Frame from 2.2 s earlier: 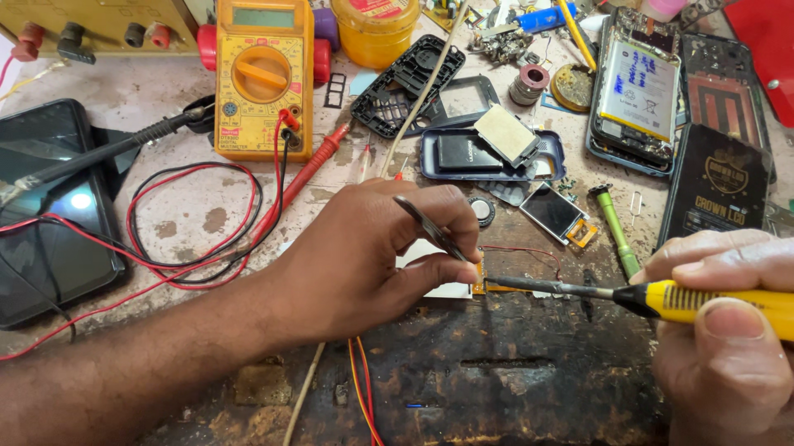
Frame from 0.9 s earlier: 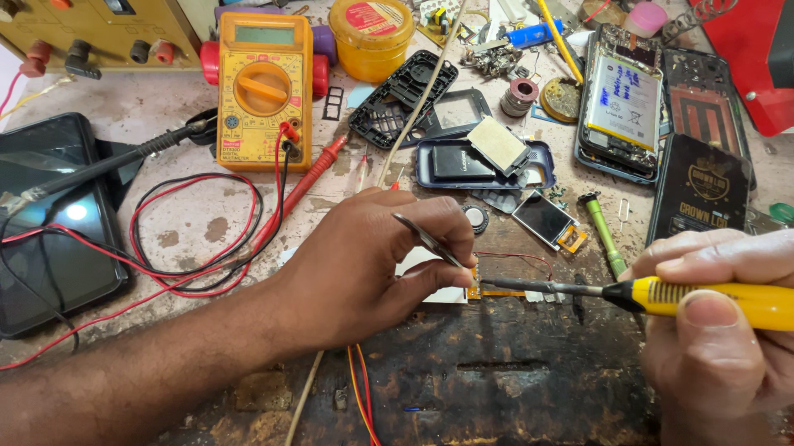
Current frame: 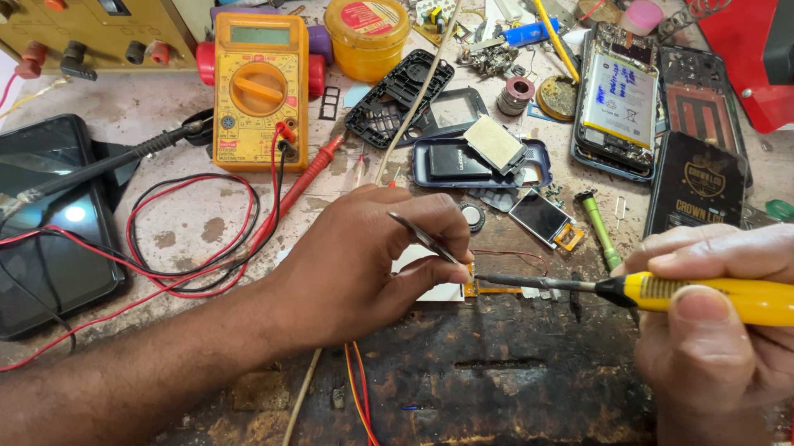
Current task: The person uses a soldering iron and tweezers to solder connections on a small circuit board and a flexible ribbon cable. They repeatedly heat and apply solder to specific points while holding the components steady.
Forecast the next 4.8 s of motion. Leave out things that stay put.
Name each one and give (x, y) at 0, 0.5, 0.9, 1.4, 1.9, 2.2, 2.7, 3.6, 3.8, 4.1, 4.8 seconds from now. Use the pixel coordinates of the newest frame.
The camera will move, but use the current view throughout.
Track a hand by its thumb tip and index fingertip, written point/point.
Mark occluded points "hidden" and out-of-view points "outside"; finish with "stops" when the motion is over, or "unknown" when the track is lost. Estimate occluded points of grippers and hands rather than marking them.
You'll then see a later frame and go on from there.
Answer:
yellow soldering iron: (643, 291) (639, 288) (640, 292) (642, 284) (641, 285) (639, 284) (637, 272) (643, 269) (650, 274) (648, 271) (638, 270)
right hand: (701, 291)/(679, 286) (692, 296)/(674, 289) (695, 296)/(677, 289) (694, 293)/(680, 285) (694, 294)/(680, 286) (691, 288)/(681, 282) (685, 267)/(678, 260) (694, 272)/(683, 262) (701, 270)/(686, 253) (703, 275)/(687, 263) (694, 273)/(680, 262)

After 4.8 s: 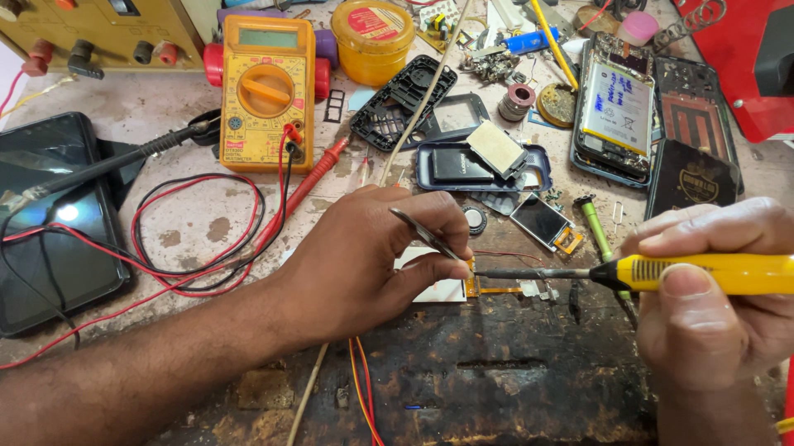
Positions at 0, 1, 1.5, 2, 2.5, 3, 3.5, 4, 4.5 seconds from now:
right hand: (688, 275)/(674, 265) (693, 271)/(676, 263) (687, 270)/(673, 263) (687, 266)/(673, 259) (685, 265)/(674, 263) (687, 259)/(679, 259) (687, 256)/(676, 257) (685, 257)/(678, 255) (687, 251)/(677, 247)

